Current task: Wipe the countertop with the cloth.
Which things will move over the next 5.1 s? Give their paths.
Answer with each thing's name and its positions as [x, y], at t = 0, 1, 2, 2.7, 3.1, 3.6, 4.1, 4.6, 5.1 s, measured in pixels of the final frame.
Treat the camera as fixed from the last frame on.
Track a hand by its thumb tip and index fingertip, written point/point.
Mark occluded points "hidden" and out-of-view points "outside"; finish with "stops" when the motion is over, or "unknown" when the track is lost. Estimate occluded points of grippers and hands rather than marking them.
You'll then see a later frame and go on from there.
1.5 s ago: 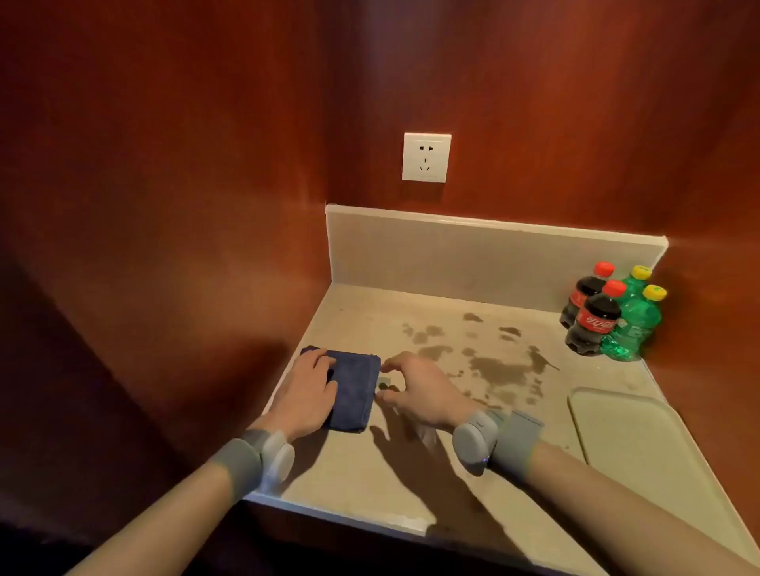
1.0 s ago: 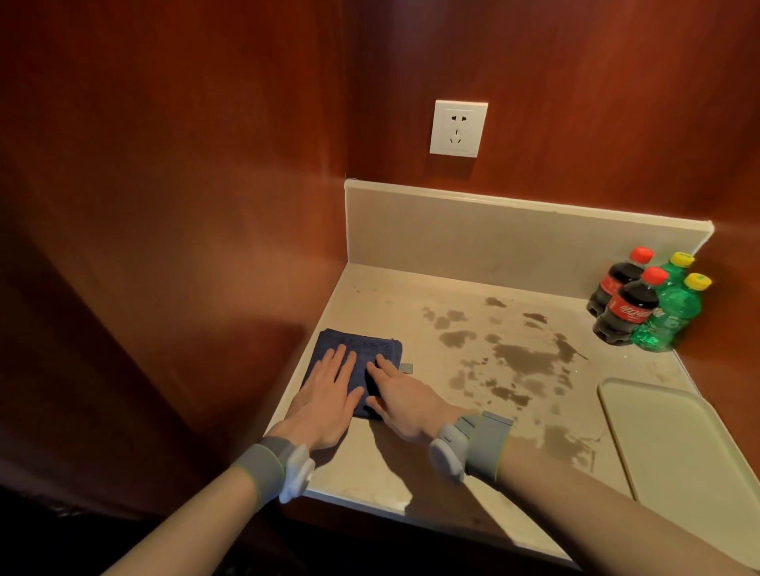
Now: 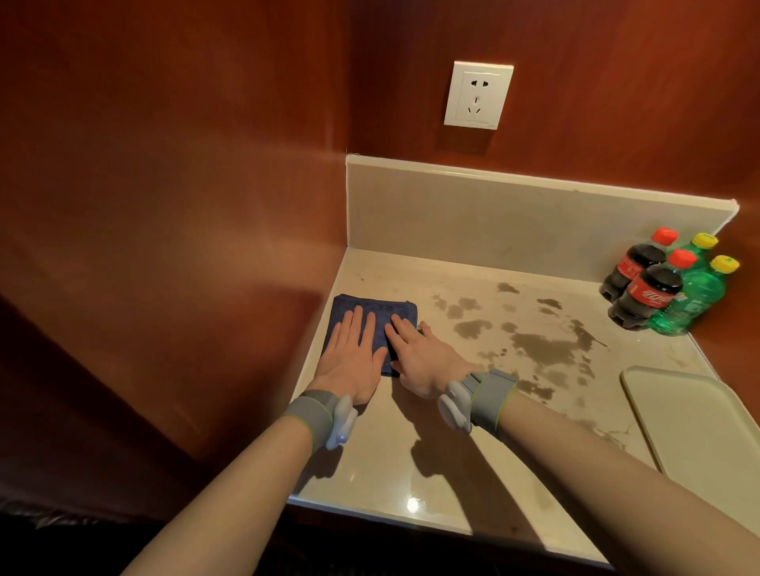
dark blue cloth: [370, 335] [383, 285] [381, 284] [384, 286] [412, 296] [467, 296] [525, 302] [556, 313] [567, 326]
left hand: [380, 344]/[367, 310] [390, 292]/[378, 267] [356, 342]/[359, 319] [347, 335]/[357, 321] [342, 334]/[356, 322] [342, 330]/[353, 324] [347, 330]/[356, 325] [351, 326]/[354, 325] [353, 326]/[353, 326]
right hand: [392, 357]/[390, 318] [403, 303]/[397, 273] [359, 281]/[374, 265] [361, 287]/[372, 263] [391, 298]/[398, 273] [447, 295]/[454, 272] [504, 300]/[513, 277] [533, 310]/[545, 288] [543, 321]/[558, 300]

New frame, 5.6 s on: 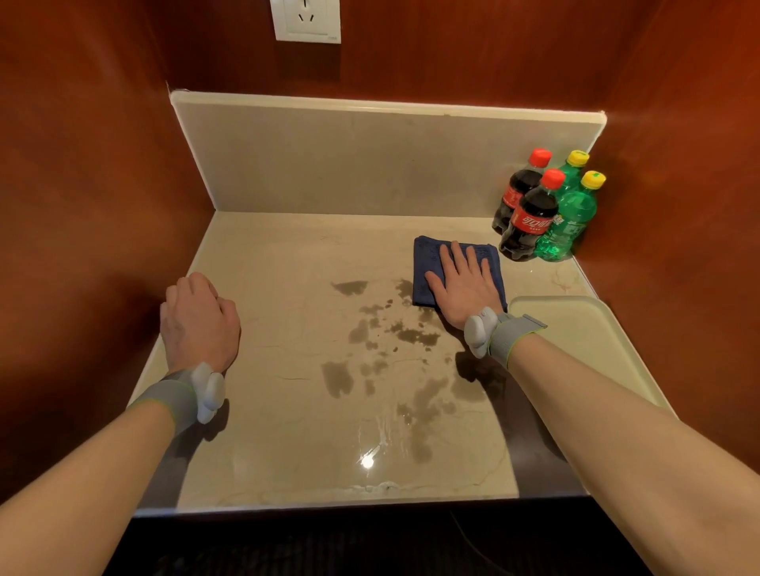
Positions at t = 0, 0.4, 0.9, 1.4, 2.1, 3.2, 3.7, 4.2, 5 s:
dark blue cloth: [457, 273] [445, 279] [402, 283] [348, 297] [317, 344] [401, 429] [461, 445] [463, 432] [442, 338]
right hand: [430, 271]/[447, 246] [418, 276]/[436, 249] [373, 283]/[389, 253] [319, 300]/[332, 266] [289, 356]/[293, 312] [378, 452]/[373, 391] [431, 464]/[431, 399] [432, 446]/[434, 383] [412, 342]/[421, 300]

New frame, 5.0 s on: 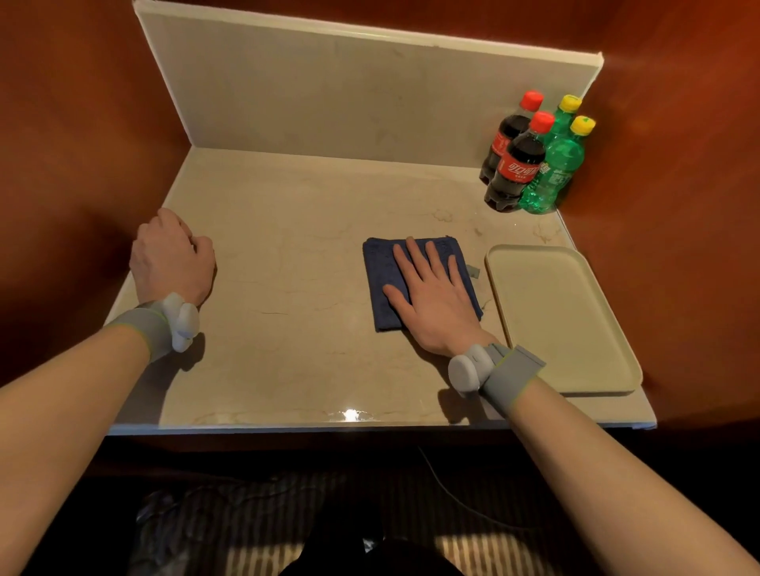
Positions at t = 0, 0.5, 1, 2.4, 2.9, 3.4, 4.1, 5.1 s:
dark blue cloth: [419, 281] [424, 240] [442, 230] [310, 320] [374, 355] [404, 367] [455, 375] [435, 260]
right hand: [390, 284]/[401, 244] [396, 240]/[411, 209] [415, 223]/[439, 201] [274, 340]/[277, 290] [339, 373]/[345, 317] [365, 383]/[374, 325] [411, 379]/[432, 323] [399, 257]/[419, 223]

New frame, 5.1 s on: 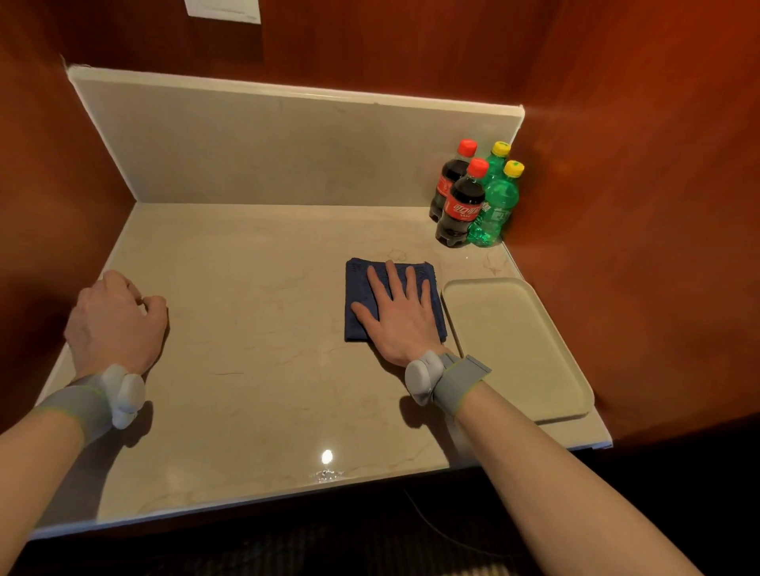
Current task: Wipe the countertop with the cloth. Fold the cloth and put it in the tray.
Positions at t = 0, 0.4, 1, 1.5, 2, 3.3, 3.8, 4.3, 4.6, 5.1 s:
dark blue cloth: [393, 300] [401, 269] [371, 280] [336, 321] [385, 391] [382, 269] [316, 327] [311, 337] [311, 338] [316, 320]
left hand: [148, 299]/[133, 305] [146, 300]/[132, 304] [153, 299]/[137, 304] [150, 299]/[136, 304] [152, 298]/[136, 306] [148, 296]/[137, 303] [147, 289]/[146, 299] [270, 285]/[277, 275] [284, 299]/[285, 289] [299, 244]/[292, 247]
right hand: [358, 301]/[375, 265] [368, 264]/[394, 241] [337, 277]/[362, 246] [300, 333]/[308, 288] [350, 410]/[352, 352] [349, 273]/[363, 243] [278, 342]/[290, 295] [313, 323]/[315, 311] [317, 344]/[326, 348] [303, 306]/[317, 312]

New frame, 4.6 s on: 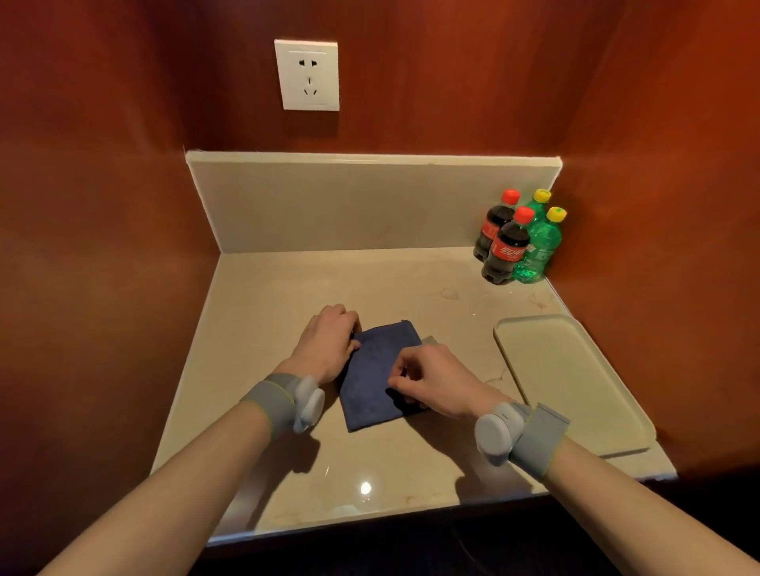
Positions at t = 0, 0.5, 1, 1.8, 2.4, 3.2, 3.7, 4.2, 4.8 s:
dark blue cloth: [382, 373] [392, 358] [393, 233] [432, 280] [430, 242] [414, 229] [390, 230] [395, 235] [413, 252]
left hand: [355, 337]/[354, 328] [374, 291]/[368, 294] [408, 159]/[409, 170] [445, 201]/[438, 217] [366, 156]/[374, 183] [330, 193]/[310, 171] [292, 192]/[284, 191] [292, 236]/[342, 208] [336, 288]/[379, 232]
right hand: [392, 379]/[399, 383] [381, 346]/[393, 351] [418, 211]/[428, 220] [451, 212]/[438, 225] [490, 192]/[495, 223] [520, 171]/[517, 178] [478, 181]/[479, 177] [472, 156]/[481, 155] [455, 178]/[469, 172]

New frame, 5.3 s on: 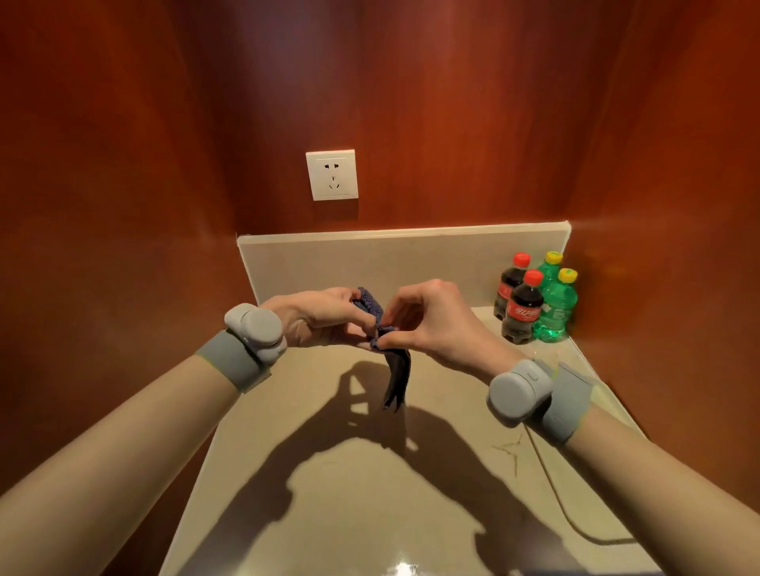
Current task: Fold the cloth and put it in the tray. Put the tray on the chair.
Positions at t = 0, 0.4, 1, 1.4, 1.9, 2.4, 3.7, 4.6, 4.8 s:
dark blue cloth: [389, 350] [378, 363] [451, 336] [498, 379] [587, 423] [597, 439] [609, 453] [627, 454] [627, 454]
pale green rectangular tray: [588, 481] [588, 481] [588, 481] [588, 481] [588, 481] [588, 481] [588, 481] [623, 462] [613, 457]
left hand: [373, 336]/[384, 315] [379, 350]/[368, 303] [427, 347]/[429, 283] [451, 402]/[445, 330] [549, 458]/[516, 388] [570, 466]/[525, 406] [581, 454]/[539, 412] [571, 400]/[547, 373] [558, 388]/[531, 371]
right hand: [377, 344]/[385, 327] [376, 356]/[380, 342] [463, 330]/[437, 337] [516, 350]/[519, 371] [590, 380]/[618, 387] [603, 404]/[624, 407] [621, 456]/[621, 460] [630, 525]/[637, 544] [620, 516]/[631, 539]

